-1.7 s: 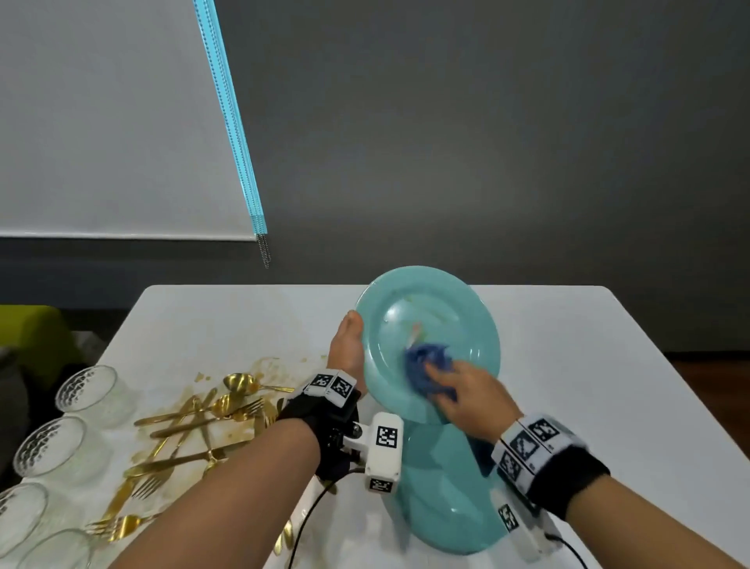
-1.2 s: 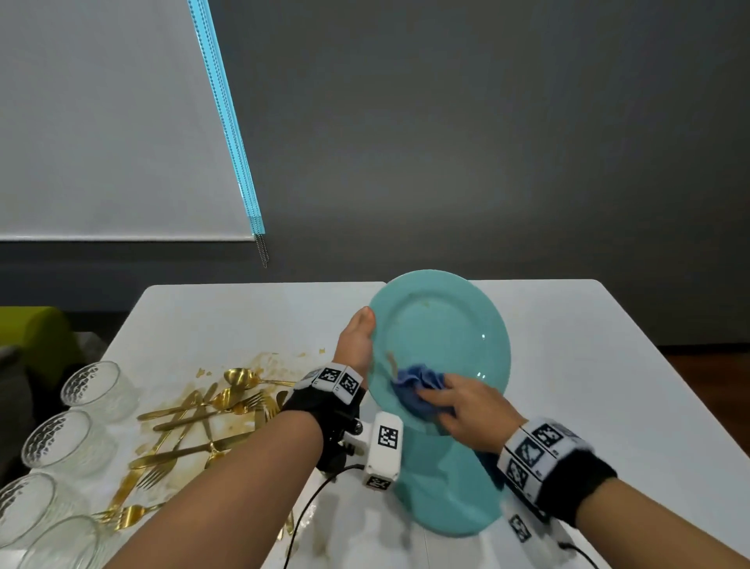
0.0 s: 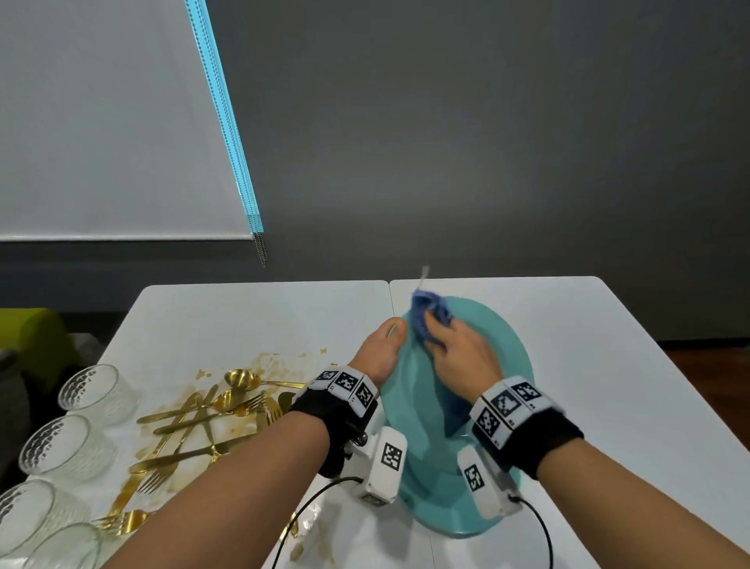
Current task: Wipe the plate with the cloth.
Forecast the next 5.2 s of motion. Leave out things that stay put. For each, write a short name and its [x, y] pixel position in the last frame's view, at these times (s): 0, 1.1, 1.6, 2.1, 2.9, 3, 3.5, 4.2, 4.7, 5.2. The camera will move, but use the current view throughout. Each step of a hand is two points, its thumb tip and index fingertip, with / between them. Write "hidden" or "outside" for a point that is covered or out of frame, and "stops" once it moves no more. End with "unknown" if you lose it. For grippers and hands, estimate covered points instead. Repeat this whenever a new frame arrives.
teal plate: [457, 381] [448, 372] [474, 378] [453, 391] [464, 410] [462, 408] [449, 417] [457, 465] [457, 458] [451, 470]
blue cloth: [430, 317] [430, 417] [435, 341] [495, 353] [465, 351] [432, 368] [493, 394] [477, 426] [476, 423] [465, 399]
left hand: [403, 318]/[412, 336] [393, 322]/[412, 328] [414, 335]/[436, 341] [394, 346]/[414, 345] [407, 356]/[428, 363] [402, 354]/[426, 368] [393, 367]/[412, 372] [417, 406]/[401, 406] [423, 427]/[398, 401] [429, 383]/[429, 411]
right hand: [433, 338]/[422, 308] [436, 430]/[414, 416] [430, 366]/[428, 329] [498, 370]/[487, 342] [457, 373]/[459, 337] [428, 394]/[423, 357] [502, 410]/[479, 390] [465, 390]/[467, 383] [473, 395]/[472, 396] [479, 374]/[472, 377]

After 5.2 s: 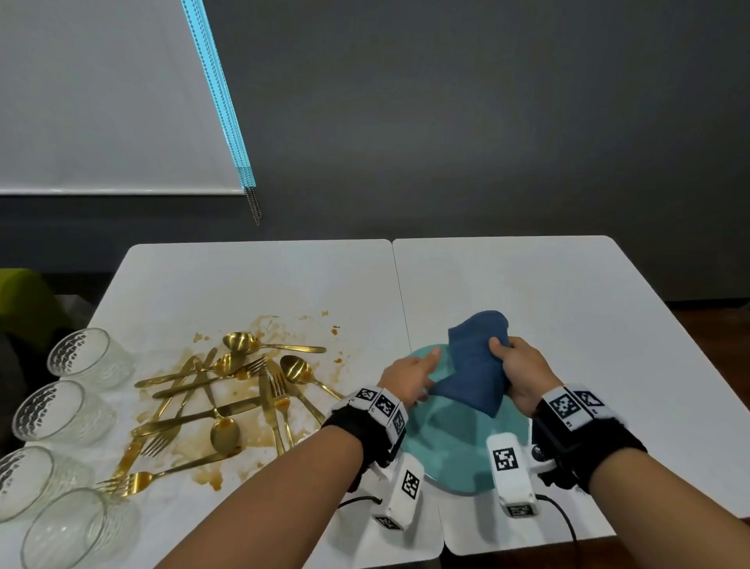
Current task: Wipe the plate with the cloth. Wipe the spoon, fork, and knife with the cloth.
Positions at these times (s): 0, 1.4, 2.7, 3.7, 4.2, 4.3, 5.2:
blue cloth: [475, 363] [396, 357] [362, 344] [377, 337] [414, 321] [411, 315] [345, 319]
gold spoon: [312, 379] [316, 389] [334, 325] [312, 339] [350, 330] [346, 323] [340, 277]
left hand: [438, 347]/[436, 374] [319, 381]/[316, 382] [329, 345]/[338, 344] [320, 348]/[320, 352] [329, 340]/[335, 349] [318, 340]/[327, 347] [317, 337]/[317, 334]
right hand: [490, 338]/[481, 341] [393, 342]/[387, 338] [370, 316]/[359, 310] [353, 336]/[360, 321] [398, 325]/[403, 311] [392, 315]/[402, 305] [326, 290]/[336, 306]

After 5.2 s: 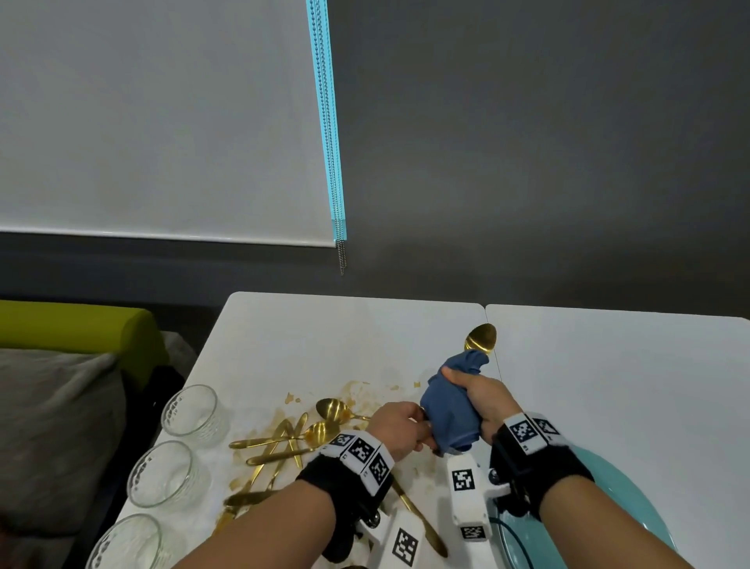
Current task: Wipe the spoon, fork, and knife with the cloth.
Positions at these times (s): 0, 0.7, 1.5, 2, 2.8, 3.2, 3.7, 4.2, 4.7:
blue cloth: [452, 405] [432, 407] [443, 382] [456, 397] [494, 431] [496, 432] [475, 391] [471, 401] [505, 406]
gold spoon: [465, 370] [418, 350] [358, 339] stops
gold spoon: [342, 412] [342, 412] [342, 412] [342, 412] [342, 412] [418, 424] [457, 379] [461, 388] [466, 400]
left hand: [425, 426]/[429, 426] [407, 358]/[410, 355] [366, 337]/[359, 346] [381, 359]/[368, 364] [400, 447]/[386, 433] [399, 427]/[402, 434] [441, 406]/[435, 400] [444, 406]/[454, 409] [442, 407]/[449, 418]
right hand: [434, 371]/[439, 386] [405, 383]/[417, 387] [424, 370]/[440, 370] [428, 379]/[443, 386] [462, 407]/[476, 416] [474, 406]/[486, 415] [483, 360]/[477, 377] [457, 375]/[473, 393] [477, 387]/[494, 384]

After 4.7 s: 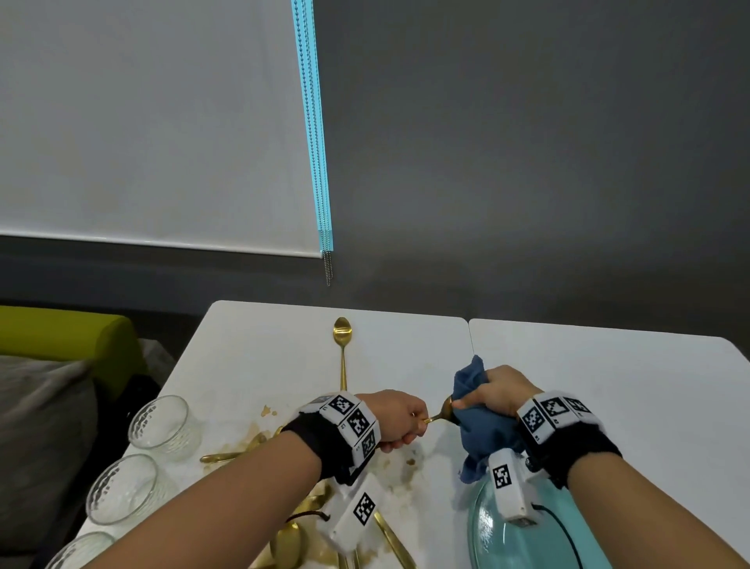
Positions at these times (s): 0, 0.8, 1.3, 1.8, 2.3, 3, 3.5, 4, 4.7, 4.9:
blue cloth: [480, 422] [488, 389] [449, 422] [442, 417] [418, 397] [438, 383] [452, 400] [467, 457] [475, 544] [474, 551]
gold spoon: [434, 417] [439, 395] [462, 374] [429, 356] [395, 343] [359, 338] [360, 342] [362, 349] stops
gold fork: outside outside outside outside outside outside outside outside [353, 459] [354, 458]
left hand: [416, 423]/[421, 434] [408, 407]/[416, 417] [410, 436]/[424, 449] [413, 366]/[413, 366] [397, 347]/[391, 352] [363, 353]/[355, 358] [361, 346]/[349, 359] [363, 420]/[347, 432] [360, 543]/[350, 541] [352, 547]/[345, 547]
right hand: [453, 403]/[470, 400] [481, 367]/[489, 379] [429, 394]/[433, 410] [418, 394]/[431, 396] [394, 379]/[409, 374] [418, 369]/[436, 369] [429, 376]/[441, 384] [447, 418]/[454, 431] [453, 492]/[462, 506] [454, 500]/[460, 517]

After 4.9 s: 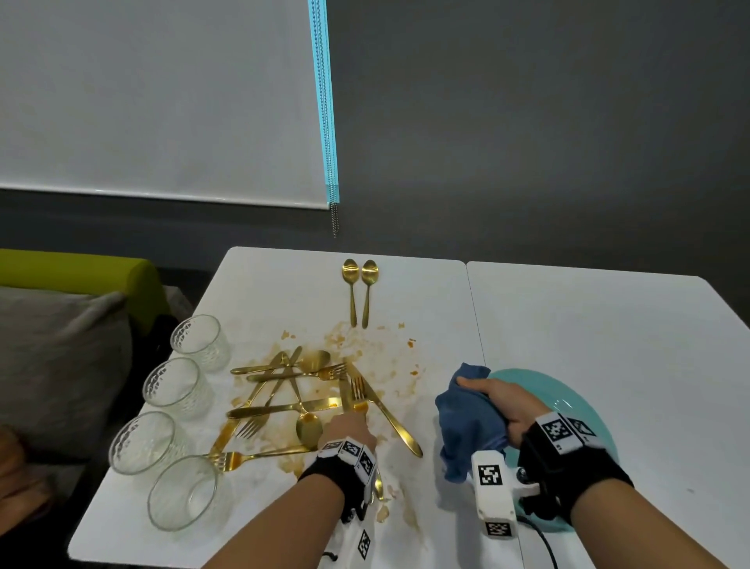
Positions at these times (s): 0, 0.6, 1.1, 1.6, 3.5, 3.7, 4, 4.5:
blue cloth: [468, 421] [468, 429] [442, 413] [473, 407] [445, 352] [429, 339] [429, 338] [453, 333]
gold fork: [360, 401] [380, 398] [448, 368] [417, 421] [424, 288] [404, 278] [362, 262] [371, 275]
left hand: [366, 433]/[360, 435] [391, 422]/[384, 437] [412, 414]/[422, 418] [409, 422]/[415, 430] [425, 306]/[421, 309] [395, 281]/[392, 289] [368, 281]/[365, 286] [377, 290]/[363, 298]
right hand: [452, 385]/[457, 398] [458, 385]/[460, 401] [428, 384]/[428, 404] [452, 382]/[471, 390] [420, 331]/[433, 335] [405, 321]/[419, 327] [410, 326]/[423, 331] [436, 315]/[444, 323]

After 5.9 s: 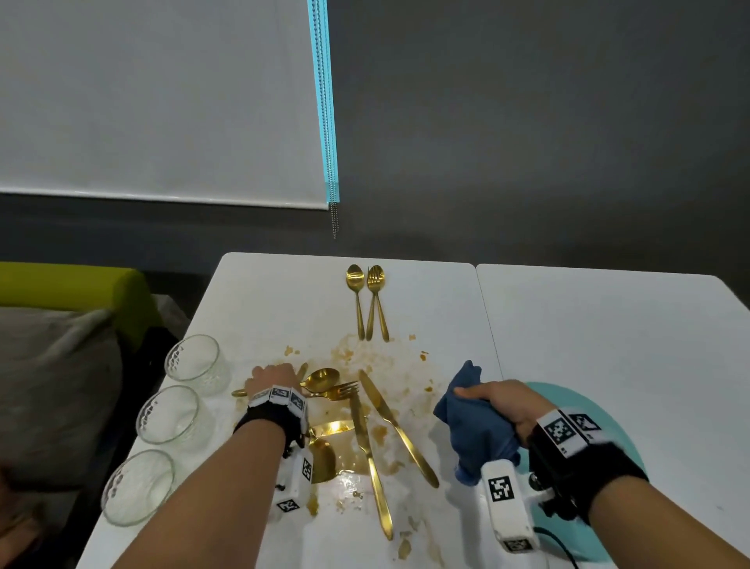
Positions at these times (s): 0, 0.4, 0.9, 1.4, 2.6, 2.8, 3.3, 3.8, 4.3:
blue cloth: [475, 425] [457, 426] [457, 433] [460, 400] [509, 394] [528, 377] [507, 346] [499, 369] [443, 351]
gold spoon: [302, 384] [310, 383] [309, 376] [404, 372] [449, 413] [465, 383] [494, 356] [527, 312] [438, 281]
left hand: [290, 403]/[284, 377] [283, 384]/[287, 374] [297, 401]/[294, 390] [397, 375]/[393, 380] [442, 392]/[432, 401] [418, 395]/[419, 400] [454, 377]/[463, 382] [471, 393]/[480, 397] [416, 314]/[420, 317]
right hand: [452, 389]/[464, 406] [435, 390]/[447, 405] [434, 398]/[448, 410] [469, 365]/[462, 383] [488, 380]/[504, 377] [502, 362]/[523, 360] [498, 320]/[496, 331] [480, 347]/[487, 354] [427, 328]/[439, 332]

